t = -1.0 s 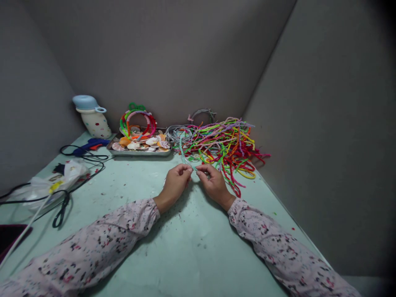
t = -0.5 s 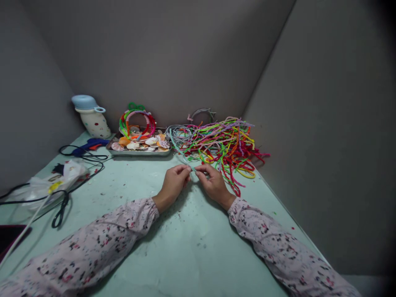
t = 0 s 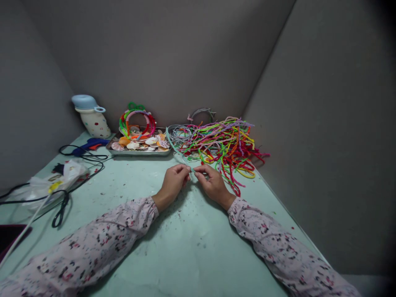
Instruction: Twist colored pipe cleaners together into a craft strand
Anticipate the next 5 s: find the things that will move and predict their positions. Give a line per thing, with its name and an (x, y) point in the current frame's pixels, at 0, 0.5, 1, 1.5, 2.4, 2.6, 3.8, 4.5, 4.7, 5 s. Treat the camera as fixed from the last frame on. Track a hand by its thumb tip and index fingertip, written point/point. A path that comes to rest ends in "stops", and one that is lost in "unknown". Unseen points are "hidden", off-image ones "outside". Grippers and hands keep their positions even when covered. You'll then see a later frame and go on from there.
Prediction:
light blue pipe cleaner strand: (188, 166) (190, 167) (192, 170) (192, 170) (191, 169) (192, 169) (192, 168) (192, 168) (196, 165) (198, 169)
left hand: (191, 167)/(189, 176) (191, 168)/(190, 176) (192, 167)/(189, 177) (192, 167)/(190, 176) (193, 168)/(191, 173) (193, 168)/(190, 174) (192, 166)/(190, 171) (194, 167)/(191, 170) (196, 169)/(194, 172) (199, 172)/(198, 177)
right hand: (197, 174)/(194, 171) (197, 174)/(193, 171) (197, 175)/(194, 171) (197, 174)/(194, 171) (197, 175)/(194, 172) (197, 175)/(194, 172) (196, 174)/(194, 171) (197, 175)/(195, 172) (199, 171)/(198, 168) (202, 169)/(202, 168)

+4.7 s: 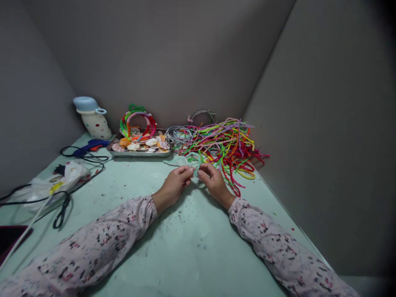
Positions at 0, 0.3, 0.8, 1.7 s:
right hand: (199, 172)/(198, 169) (202, 170)/(202, 169) (214, 165)/(211, 165) (213, 152)/(208, 146)

